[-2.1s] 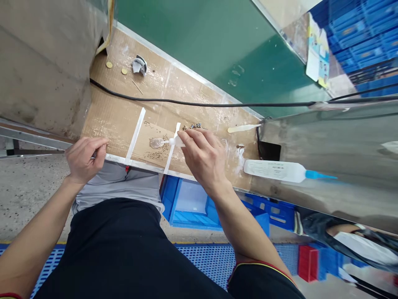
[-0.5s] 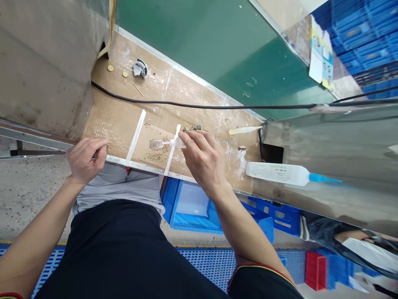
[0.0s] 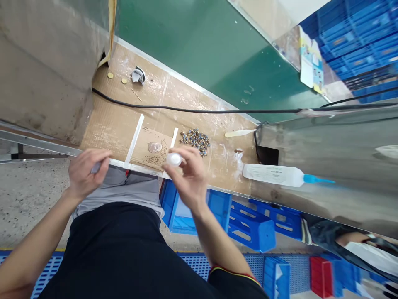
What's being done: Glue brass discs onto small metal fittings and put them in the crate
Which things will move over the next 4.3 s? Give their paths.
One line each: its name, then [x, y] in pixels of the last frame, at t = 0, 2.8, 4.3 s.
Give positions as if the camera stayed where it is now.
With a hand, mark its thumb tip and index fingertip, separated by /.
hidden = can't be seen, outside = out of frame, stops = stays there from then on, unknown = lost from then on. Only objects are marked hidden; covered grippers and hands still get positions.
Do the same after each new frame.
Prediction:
left hand: [110, 161]/[115, 154] outside unknown
right hand: [163, 164]/[166, 152] [184, 153]/[186, 160] [177, 164]/[179, 159]

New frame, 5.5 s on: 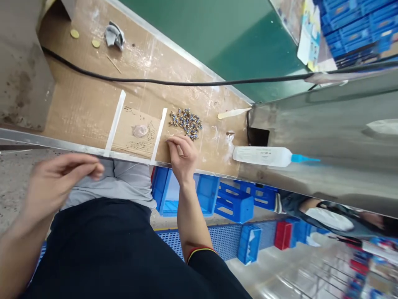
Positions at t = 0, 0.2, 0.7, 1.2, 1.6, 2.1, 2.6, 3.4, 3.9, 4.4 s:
brass disc: hidden [114, 145] [116, 143] [117, 143] [117, 143] [117, 143] [117, 144] [117, 142] [117, 143] [127, 151]
small metal fitting: [168, 140] [168, 138] [148, 132] [146, 132] [146, 132] [145, 132] [145, 133] [147, 128] [154, 129] [133, 152]
left hand: [95, 162]/[94, 161] [123, 147]/[122, 138] [121, 145]/[123, 137] [121, 146]/[124, 138] [121, 146]/[124, 139] [121, 146]/[124, 138] [120, 147]/[124, 138] [121, 146]/[124, 138] [123, 147]/[124, 137] [131, 155]/[133, 145]
right hand: [172, 140]/[167, 141] [173, 140]/[170, 138] [155, 135]/[147, 133] [153, 136]/[145, 134] [153, 136]/[144, 134] [153, 136]/[144, 133] [152, 134]/[146, 135] [155, 129]/[148, 128] [160, 132]/[155, 129] [140, 155]/[136, 152]

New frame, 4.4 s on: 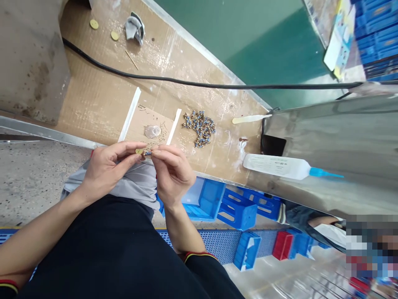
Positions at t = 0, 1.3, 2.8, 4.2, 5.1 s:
brass disc: [139, 151] [138, 159] [147, 168] hidden hidden
small metal fitting: [147, 153] [140, 159] [151, 174] hidden hidden
left hand: [144, 156]/[146, 146] [138, 163]/[147, 149] [144, 171]/[158, 155] [173, 192]/[164, 165] [148, 180]/[143, 164]
right hand: [153, 156]/[152, 154] [150, 165]/[139, 162] [152, 168]/[152, 169] unknown

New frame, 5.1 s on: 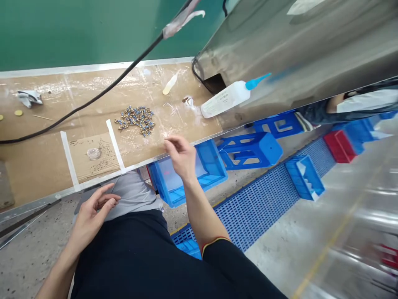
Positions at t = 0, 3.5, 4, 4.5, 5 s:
brass disc: hidden hidden hidden [45, 226] [73, 202]
small metal fitting: hidden [94, 159] [94, 159] [94, 156] [79, 191]
right hand: [168, 143]/[166, 144] [100, 157]/[91, 159] [99, 157]/[94, 158] [98, 154]/[94, 154] [87, 189]/[69, 192]

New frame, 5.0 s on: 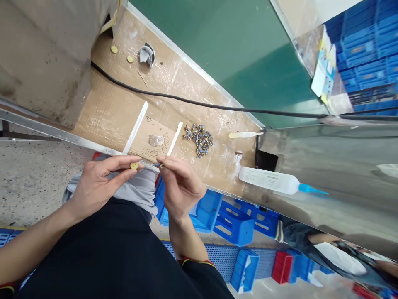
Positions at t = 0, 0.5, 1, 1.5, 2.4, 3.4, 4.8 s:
brass disc: [134, 165] [134, 164] [129, 169] [139, 168] [140, 172] [143, 175] [142, 176]
small metal fitting: [161, 166] [159, 165] [176, 154] [163, 170] [145, 173] [145, 175] [144, 177]
left hand: [139, 169]/[141, 158] [138, 167]/[137, 159] [134, 169]/[135, 172] [145, 173]/[146, 160] [142, 176]/[150, 162] [138, 179]/[149, 169] [138, 179]/[150, 170]
right hand: [160, 167]/[163, 163] [163, 164]/[165, 160] [176, 157]/[174, 154] [167, 168]/[171, 165] [150, 175]/[148, 174] [151, 177]/[147, 177] [151, 179]/[147, 179]

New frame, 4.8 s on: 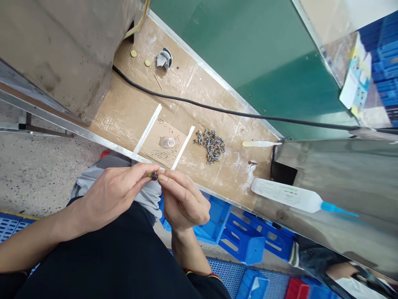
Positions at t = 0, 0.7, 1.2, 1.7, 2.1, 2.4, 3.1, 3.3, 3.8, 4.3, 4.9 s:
brass disc: [154, 174] [154, 175] [157, 176] [160, 178] [160, 177] [160, 178] [161, 179] [161, 178] [163, 178] stops
small metal fitting: [155, 176] [155, 177] [153, 180] [162, 184] [160, 182] [160, 183] [160, 187] [160, 185] [165, 187] [166, 186] [160, 178]
left hand: [149, 177]/[162, 169] [149, 178]/[161, 173] [150, 177]/[160, 176] [155, 181]/[164, 178] [155, 178]/[163, 180] [154, 180]/[162, 183] [155, 180]/[162, 185] [154, 179]/[160, 184] [157, 179]/[163, 184] [158, 179]/[162, 185] [167, 181]/[161, 185]
right hand: [161, 179]/[159, 178] [158, 190]/[157, 187] [157, 191]/[156, 187] [158, 198]/[160, 194] [159, 195]/[163, 191] [160, 196]/[162, 191] [157, 196]/[158, 189] [159, 193]/[161, 189] [166, 179]/[168, 178] [170, 180]/[168, 181] [170, 176]/[169, 171]

